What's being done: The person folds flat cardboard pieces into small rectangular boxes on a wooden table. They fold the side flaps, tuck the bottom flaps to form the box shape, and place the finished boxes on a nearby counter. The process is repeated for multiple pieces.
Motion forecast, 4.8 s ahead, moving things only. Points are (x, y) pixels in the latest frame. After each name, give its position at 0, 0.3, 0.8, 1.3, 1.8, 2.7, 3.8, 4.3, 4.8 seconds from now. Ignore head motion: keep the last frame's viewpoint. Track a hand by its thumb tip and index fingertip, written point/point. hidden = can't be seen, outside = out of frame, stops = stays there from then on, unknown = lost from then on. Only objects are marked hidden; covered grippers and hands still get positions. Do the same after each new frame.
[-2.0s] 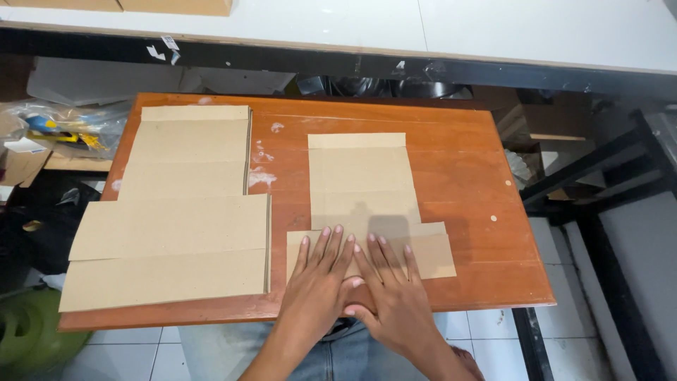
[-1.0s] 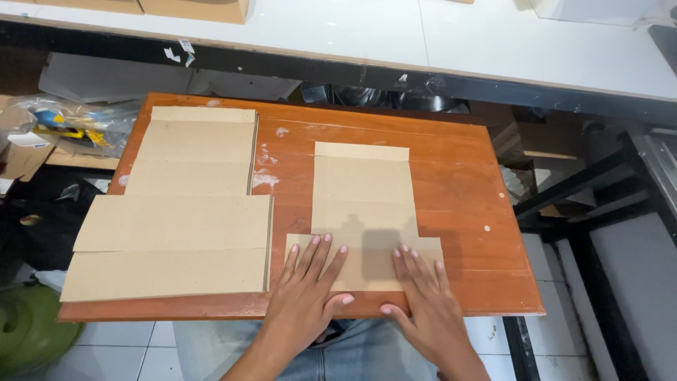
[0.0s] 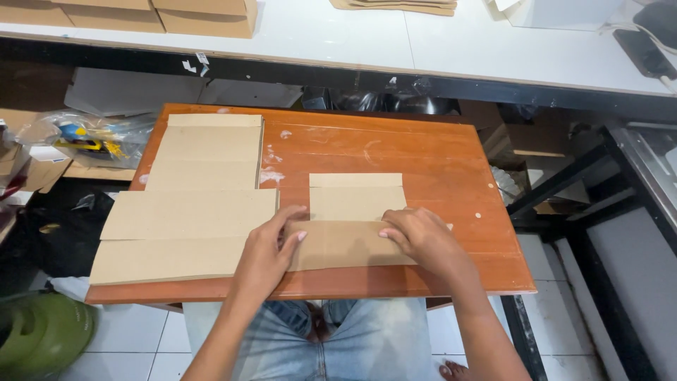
left hand: (303, 234)/(308, 207) (338, 255)/(341, 216) (360, 266)/(363, 236) (350, 254)/(341, 221) (338, 257)/(327, 223) (322, 281)/(336, 274) (365, 203)/(368, 167) (338, 170)/(331, 149) (330, 158)/(325, 155)
right hand: (385, 234)/(383, 233) (377, 228)/(373, 218) (377, 245)/(364, 222) (365, 259)/(367, 224) (377, 264)/(373, 222) (406, 271)/(404, 228) (368, 181)/(367, 163) (378, 175)/(373, 162) (360, 156)/(368, 148)

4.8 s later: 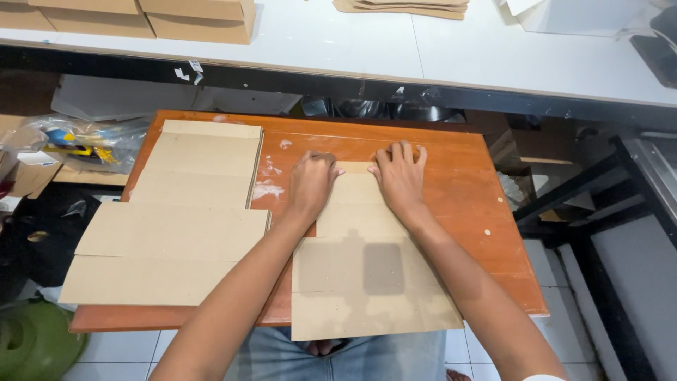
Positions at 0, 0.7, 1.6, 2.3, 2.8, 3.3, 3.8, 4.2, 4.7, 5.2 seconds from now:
flat brown cardboard box blank: (367, 243) (377, 271) (371, 257) (371, 255) (374, 255) (376, 258) (373, 249) (374, 247) (368, 240) (359, 225)
left hand: (341, 173)/(335, 168) (351, 228)/(353, 220) (361, 239)/(362, 207) (345, 232)/(340, 205) (342, 233)/(338, 206) (354, 263)/(339, 211) (337, 355)/(324, 288) (332, 345)/(326, 296) (308, 312)/(306, 282) (313, 304)/(283, 261)
right hand: (372, 170)/(379, 162) (400, 223)/(400, 221) (369, 218)/(358, 202) (370, 220)/(379, 189) (387, 223)/(391, 193) (388, 256)/(379, 202) (378, 163)/(389, 152) (375, 181)/(371, 167) (368, 323)/(373, 277) (369, 289)/(369, 251)

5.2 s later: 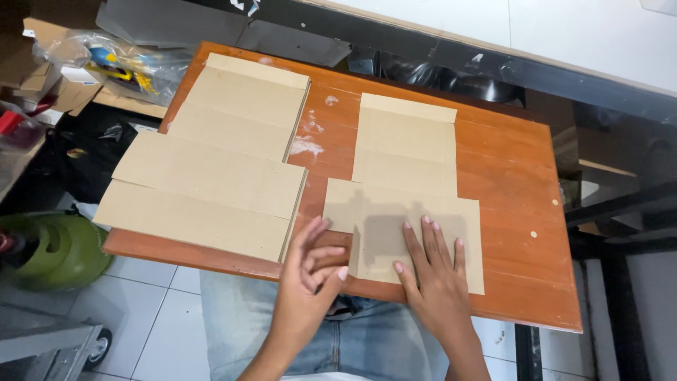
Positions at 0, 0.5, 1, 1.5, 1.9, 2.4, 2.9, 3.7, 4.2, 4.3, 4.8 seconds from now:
flat brown cardboard box blank: (404, 196) (406, 197) (410, 201) (410, 202) (410, 203) (415, 202) (418, 202) (414, 196) (413, 193) stops
left hand: (344, 269)/(319, 220) (379, 301)/(381, 264) (373, 275)/(376, 249) (374, 288)/(375, 252) (374, 284)/(374, 255) (372, 274)/(374, 229) (381, 263)/(387, 227) (399, 283)/(379, 235) (397, 281)/(381, 230) (395, 278)/(382, 230) (394, 275)/(380, 229)
right hand: (399, 264)/(406, 226) (404, 286)/(401, 253) (381, 305)/(386, 262) (364, 330)/(375, 272) (363, 292)/(382, 239) (373, 322)/(377, 275) (383, 322)/(384, 275) (368, 227)/(369, 186) (365, 197)/(374, 159) (365, 191)/(368, 156) (390, 241)/(385, 205)

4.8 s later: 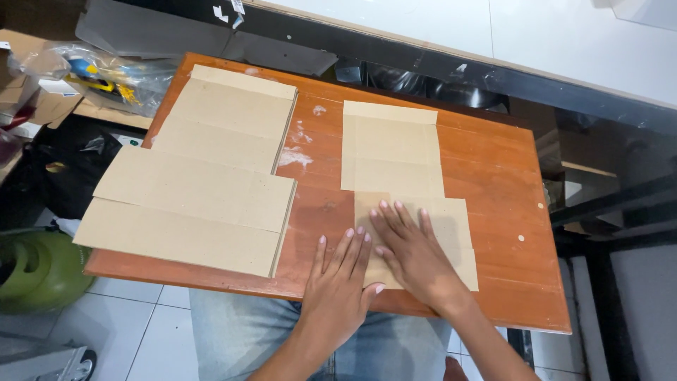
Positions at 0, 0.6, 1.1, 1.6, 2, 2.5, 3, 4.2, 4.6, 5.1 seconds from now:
flat brown cardboard box blank: (398, 198) (395, 221) (394, 216) (395, 216) (395, 215) (391, 221) (390, 225) (388, 231) (390, 233) (393, 232)
left hand: (383, 283)/(368, 237) (371, 248)/(361, 202) (381, 246)/(364, 207) (381, 251)/(364, 211) (380, 248)/(365, 210) (376, 218)/(344, 179) (380, 225)/(364, 184) (382, 234)/(361, 196) stops
right hand: (378, 248)/(373, 212) (370, 287)/(368, 248) (386, 253)/(379, 240) (346, 197)/(351, 168) (358, 208)/(358, 181) (357, 180)/(366, 152) (364, 189)/(364, 159) (327, 162)/(341, 138) (343, 135)/(338, 112) (328, 158)/(346, 131)

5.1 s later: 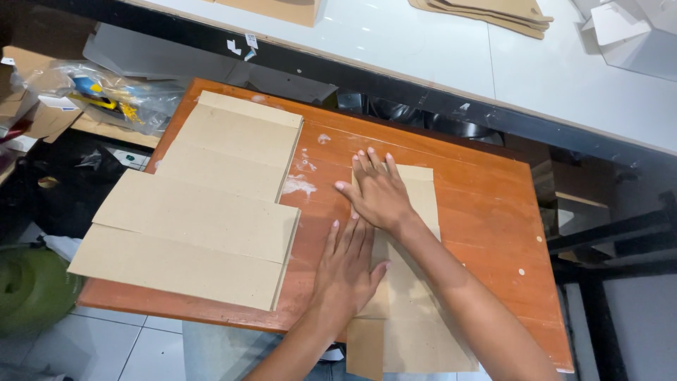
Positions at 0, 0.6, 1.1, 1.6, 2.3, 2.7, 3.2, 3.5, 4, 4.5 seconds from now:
left hand: (387, 261)/(369, 223) (390, 263)/(372, 228) (394, 259)/(374, 217) (401, 253)/(380, 215) (416, 191)/(413, 175) (414, 192)/(413, 174) (417, 191)/(413, 171) (410, 187)/(416, 161) (419, 194)/(415, 173) (418, 197)/(421, 176)
right hand: (337, 184)/(354, 158) (329, 185)/(356, 161) (426, 189)/(444, 173) (421, 191)/(433, 162) (424, 179)/(420, 164) (419, 184)/(419, 175) (420, 203)/(441, 168) (423, 198)/(414, 186) (438, 178)/(431, 168) (423, 202)/(423, 181)

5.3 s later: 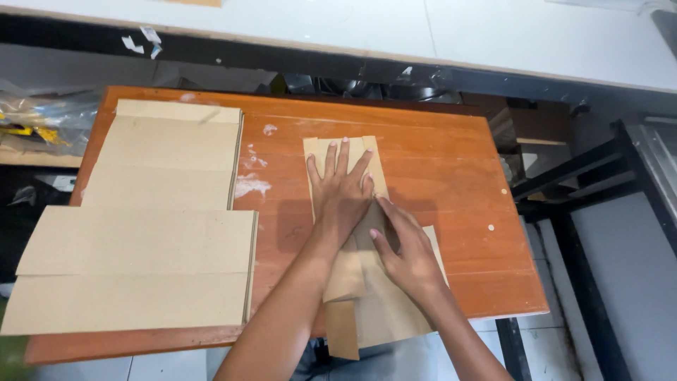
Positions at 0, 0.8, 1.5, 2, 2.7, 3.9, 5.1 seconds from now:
flat brown cardboard box blank: (362, 238) (354, 236) (356, 236) (349, 234) (348, 235) (343, 234) (348, 253)
left hand: (369, 178)/(370, 154) (381, 183)/(366, 155) (379, 184)/(365, 151) (379, 226)/(393, 193) (375, 227)/(390, 192) (362, 238)/(389, 197) (310, 280)/(343, 240)
right hand: (372, 233)/(380, 196) (369, 251)/(385, 219) (399, 263)/(437, 221) (374, 271)/(367, 255) (385, 312)/(388, 274) (384, 309)/(391, 263) (421, 355)/(437, 307)

